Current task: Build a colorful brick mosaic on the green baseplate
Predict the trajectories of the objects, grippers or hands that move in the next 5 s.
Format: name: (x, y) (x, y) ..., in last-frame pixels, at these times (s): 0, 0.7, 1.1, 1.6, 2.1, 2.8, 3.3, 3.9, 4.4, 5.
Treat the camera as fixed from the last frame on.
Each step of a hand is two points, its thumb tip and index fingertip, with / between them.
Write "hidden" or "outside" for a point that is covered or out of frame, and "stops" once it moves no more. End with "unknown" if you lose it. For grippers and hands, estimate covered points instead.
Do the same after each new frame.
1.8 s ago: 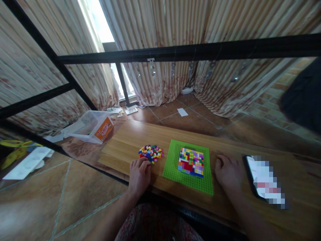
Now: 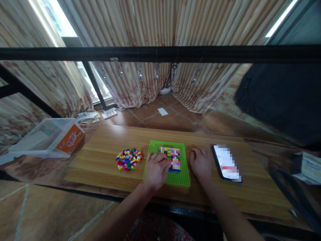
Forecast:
left hand: (170, 164)/(171, 167) (170, 163)/(170, 167) (169, 164)/(170, 167) (168, 163)/(169, 166) (169, 162)/(170, 165) (168, 166)/(171, 164) (169, 169)/(173, 163) stops

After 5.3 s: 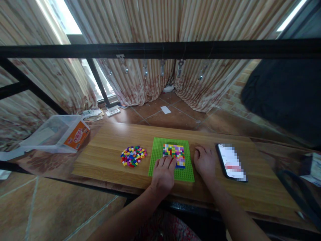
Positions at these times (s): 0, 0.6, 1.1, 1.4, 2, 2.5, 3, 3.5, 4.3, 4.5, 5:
small pale brick: hidden hidden hidden hidden hidden hidden (132, 157) (163, 160) (173, 158) (173, 159) hidden
left hand: (173, 169)/(177, 160) (144, 170)/(146, 165) (132, 167)/(134, 166) (131, 167)/(134, 165) (132, 166)/(136, 166) (135, 163)/(138, 162) (135, 162)/(134, 158) (163, 163)/(165, 164) (170, 161)/(176, 161) (170, 161)/(176, 161) (170, 161)/(172, 156)

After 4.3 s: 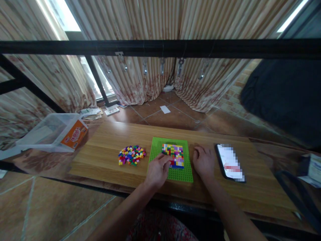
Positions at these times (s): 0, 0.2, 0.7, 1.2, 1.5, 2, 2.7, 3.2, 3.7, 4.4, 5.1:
left hand: (169, 162)/(175, 161) (169, 161)/(174, 161) (169, 162)/(171, 157) (170, 161)/(173, 155) (169, 160)/(172, 154) (169, 158)/(171, 154) (169, 157)/(171, 153) (170, 157)/(171, 154) (169, 158)/(172, 154) (171, 158)/(171, 153) (134, 164)/(136, 163)

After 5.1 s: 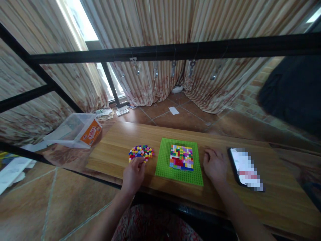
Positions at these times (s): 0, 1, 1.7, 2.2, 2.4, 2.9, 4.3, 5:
small yellow brick: hidden (134, 152) (163, 153) (173, 154) (172, 154) (160, 152) (177, 155) hidden
left hand: (143, 163)/(145, 162) (134, 152)/(136, 150) (161, 153)/(165, 155) (175, 156)/(176, 156) (174, 155)/(173, 157) (160, 154)/(162, 156) (175, 157)/(180, 157) (177, 158)/(179, 159)

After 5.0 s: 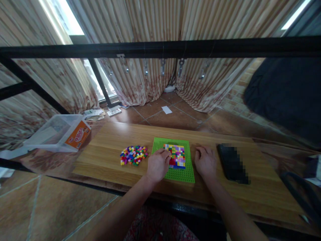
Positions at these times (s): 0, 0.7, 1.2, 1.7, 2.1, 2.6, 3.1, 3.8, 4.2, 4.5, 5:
left hand: (169, 157)/(172, 158) (168, 155)/(170, 158) (167, 154)/(165, 147) (167, 154)/(165, 145) (167, 154)/(164, 147) (165, 154)/(163, 148) stops

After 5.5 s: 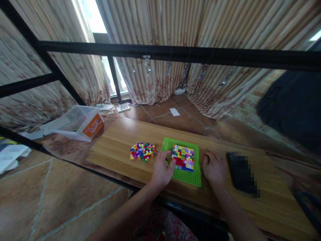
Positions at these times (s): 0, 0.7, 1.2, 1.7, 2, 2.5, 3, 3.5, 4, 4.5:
small green brick: hidden hidden (147, 157) (177, 158) hidden hidden hidden hidden hidden hidden
left hand: (172, 161)/(171, 153) (145, 162)/(146, 162) (147, 159)/(148, 161) (178, 160)/(179, 163) (179, 159)/(181, 161) (180, 159)/(179, 160) (178, 159)/(179, 161) (178, 158)/(179, 159) (179, 159)/(181, 160) (176, 157)/(175, 147)

